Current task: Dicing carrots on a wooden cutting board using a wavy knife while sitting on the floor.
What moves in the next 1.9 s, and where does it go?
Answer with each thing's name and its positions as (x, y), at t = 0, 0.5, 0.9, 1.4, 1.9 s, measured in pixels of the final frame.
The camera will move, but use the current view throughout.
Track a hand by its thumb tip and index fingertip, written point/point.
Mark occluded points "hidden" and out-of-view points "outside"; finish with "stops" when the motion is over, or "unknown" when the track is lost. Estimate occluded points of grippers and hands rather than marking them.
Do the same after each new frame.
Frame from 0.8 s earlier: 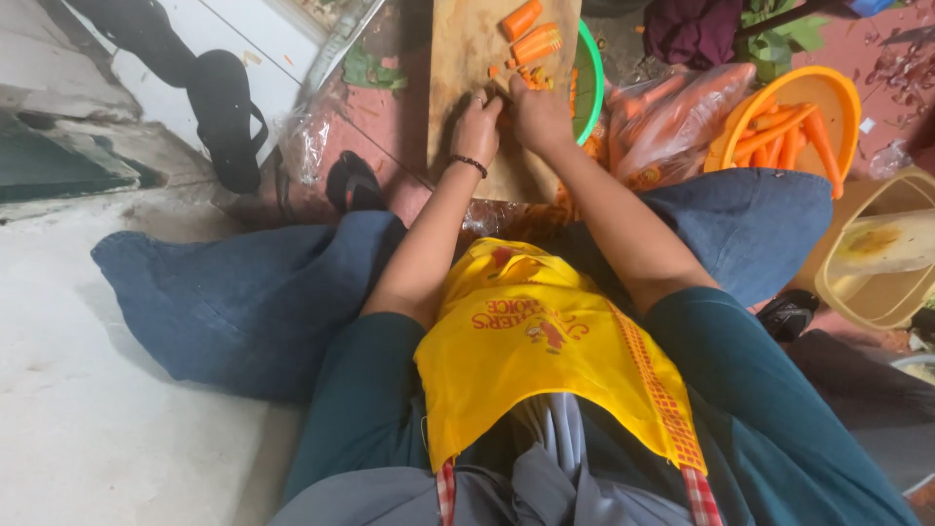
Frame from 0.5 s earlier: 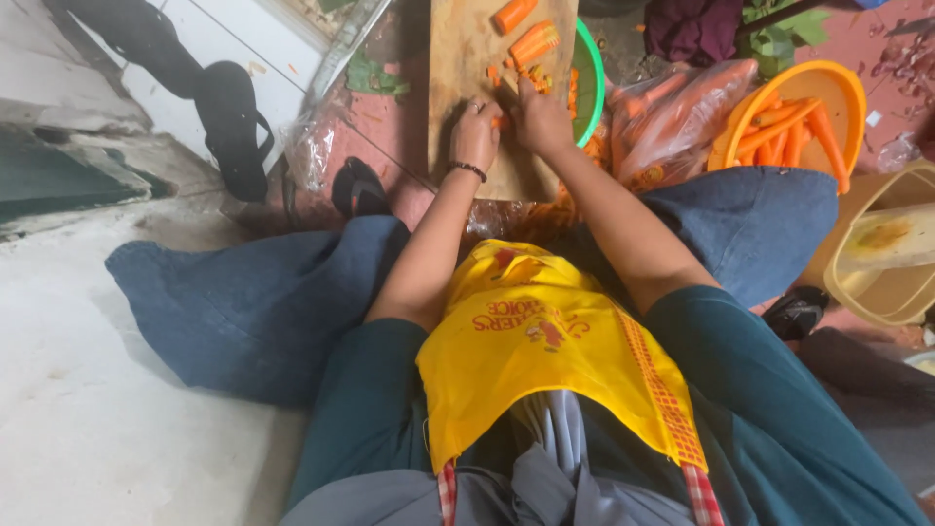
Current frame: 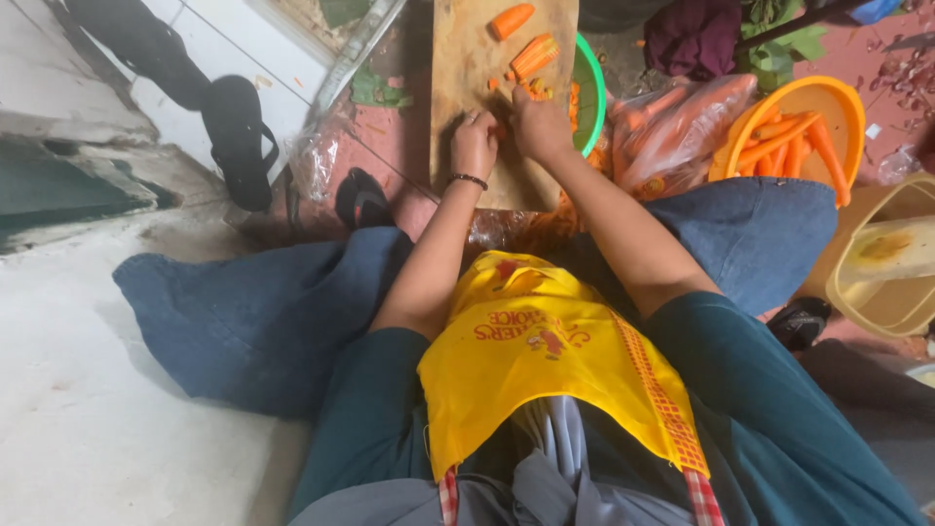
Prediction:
wavy knife with wooden handle: (503, 107) (495, 92) (519, 107) (709, 91) (694, 83)
diced carrot pieces: (498, 131) (492, 124) (491, 123) (522, 108) hidden
sliced carrot chunk: (533, 56) (533, 56) (533, 56) (519, 58) (511, 64)
left hand: (489, 130)/(493, 122) (482, 127)/(486, 119) (479, 124)/(480, 108) (524, 128)/(510, 86) (575, 126)/(567, 87)
right hand: (513, 115)/(519, 98) (505, 114)/(511, 100) (527, 108)/(539, 94) (708, 88)/(718, 76) (695, 80)/(714, 73)

